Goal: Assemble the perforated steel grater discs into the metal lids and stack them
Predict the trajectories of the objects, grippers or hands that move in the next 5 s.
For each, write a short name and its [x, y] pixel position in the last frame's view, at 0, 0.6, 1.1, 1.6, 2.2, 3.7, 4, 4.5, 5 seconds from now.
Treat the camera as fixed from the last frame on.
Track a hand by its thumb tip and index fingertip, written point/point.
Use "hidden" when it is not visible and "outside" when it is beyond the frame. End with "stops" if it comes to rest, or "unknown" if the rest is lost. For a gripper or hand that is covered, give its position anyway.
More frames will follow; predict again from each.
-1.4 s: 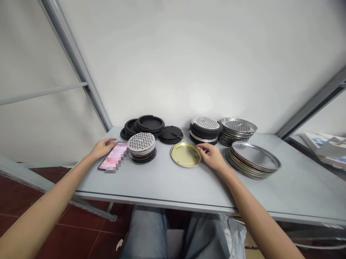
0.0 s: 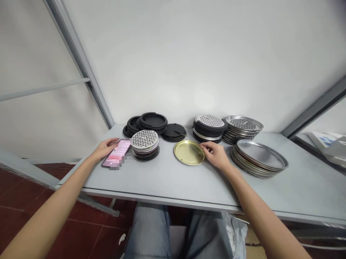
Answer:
left hand: [120, 145]/[120, 140] [123, 140]/[120, 140] [123, 142]/[121, 139] [120, 149]/[120, 138] [125, 140]/[118, 138] [120, 146]/[118, 139] [126, 144]/[119, 138] [119, 145]/[115, 136] [121, 148]/[113, 139]

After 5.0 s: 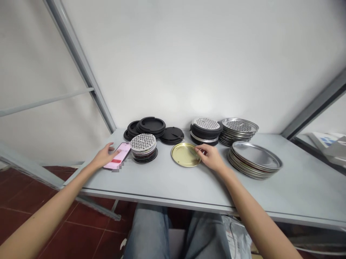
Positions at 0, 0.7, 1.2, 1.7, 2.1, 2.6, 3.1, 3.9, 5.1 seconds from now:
gold metal lid: [186, 155] [186, 155] [186, 155] [186, 155] [186, 155] [186, 154] [186, 156] [186, 153] [255, 151]
left hand: [121, 151]/[115, 143] [128, 152]/[116, 143] [130, 150]/[119, 143] unknown
right hand: [197, 150]/[194, 150] [199, 148]/[195, 148] [198, 148]/[193, 148] [197, 148]/[194, 148] [198, 148]/[194, 147] [196, 151]/[193, 150] [198, 153]/[194, 151] [196, 158]/[192, 153] [246, 159]/[244, 155]

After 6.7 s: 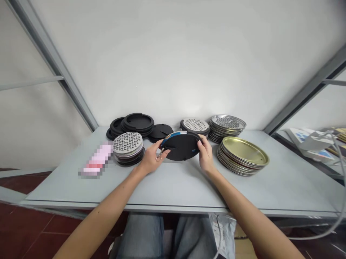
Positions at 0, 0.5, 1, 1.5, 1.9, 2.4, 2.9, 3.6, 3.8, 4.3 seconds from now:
black plastic round holder: [181, 147] [180, 148] [178, 148] [195, 147] [183, 153] [192, 142] [192, 142] [170, 117] [137, 119] [136, 120]
perforated steel disc: [178, 133] [180, 144] [177, 148] [156, 138] [159, 140] [165, 166] [170, 160] [169, 157] stops
metal lid with blue underside and mesh insert: [173, 135] [178, 148] [176, 155] [157, 147] [159, 145] hidden hidden hidden hidden hidden
left hand: [167, 150]/[166, 140] [172, 160]/[172, 142] [171, 158]/[174, 149] [142, 149]/[144, 144] [147, 154]/[147, 145] [160, 183]/[162, 169] [170, 176]/[176, 166] [136, 138]/[140, 139] [128, 117]/[131, 113] [130, 125]/[132, 123]
right hand: [199, 141]/[193, 136] [188, 151]/[186, 142] [187, 157]/[184, 147] [207, 142]/[205, 136] [184, 164]/[183, 158] [196, 147]/[195, 146] [201, 143]/[198, 143] [170, 116]/[167, 113] [143, 115]/[141, 112] [144, 130]/[141, 124]

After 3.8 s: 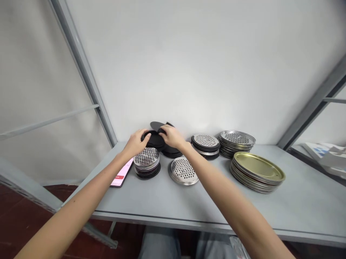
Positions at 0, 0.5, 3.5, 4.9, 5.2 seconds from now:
left hand: [150, 135]/[151, 132] [148, 142]/[149, 139] unknown
right hand: [161, 133]/[159, 131] [160, 145]/[157, 140] [188, 174]/[185, 161] [193, 185]/[186, 165] [192, 183]/[186, 165]

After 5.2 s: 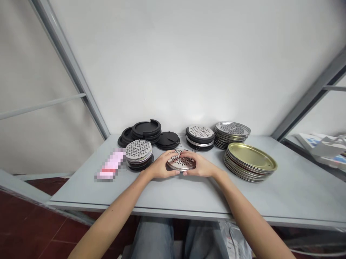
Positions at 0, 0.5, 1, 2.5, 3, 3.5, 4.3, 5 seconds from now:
perforated steel disc: [181, 161] [181, 160] [180, 160] [181, 160] [182, 158] [183, 156] [181, 154] [181, 154]
left hand: [179, 174]/[180, 154] [179, 175]/[180, 155] [178, 175]/[180, 155] [180, 176]/[179, 155] [180, 173]/[179, 154] [181, 168]/[176, 149] [181, 166]/[173, 144] [181, 166]/[170, 141]
right hand: [184, 175]/[179, 157] [184, 173]/[179, 158] [184, 174]/[182, 150] [184, 172]/[181, 154] [184, 166]/[182, 156] [184, 161]/[183, 155] [182, 165]/[178, 155] [182, 163]/[177, 153]

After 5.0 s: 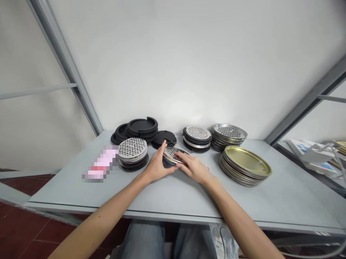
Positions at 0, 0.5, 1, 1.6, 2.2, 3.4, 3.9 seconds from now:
perforated steel disc: [177, 155] [176, 154] [177, 154] [176, 153] [195, 144] [178, 150] [180, 157]
metal lid with blue underside and mesh insert: hidden hidden hidden [176, 164] [181, 171] stops
left hand: [177, 168]/[166, 140] [177, 166]/[165, 144] [178, 166]/[169, 148] [183, 176]/[175, 151] [175, 180]/[175, 153] [169, 162]/[175, 158] [170, 165]/[175, 157]
right hand: [178, 164]/[174, 153] [180, 163]/[174, 154] [180, 163]/[173, 154] [181, 159]/[175, 151] [215, 139]/[208, 144] [200, 144]/[194, 142] [191, 167]/[183, 164]

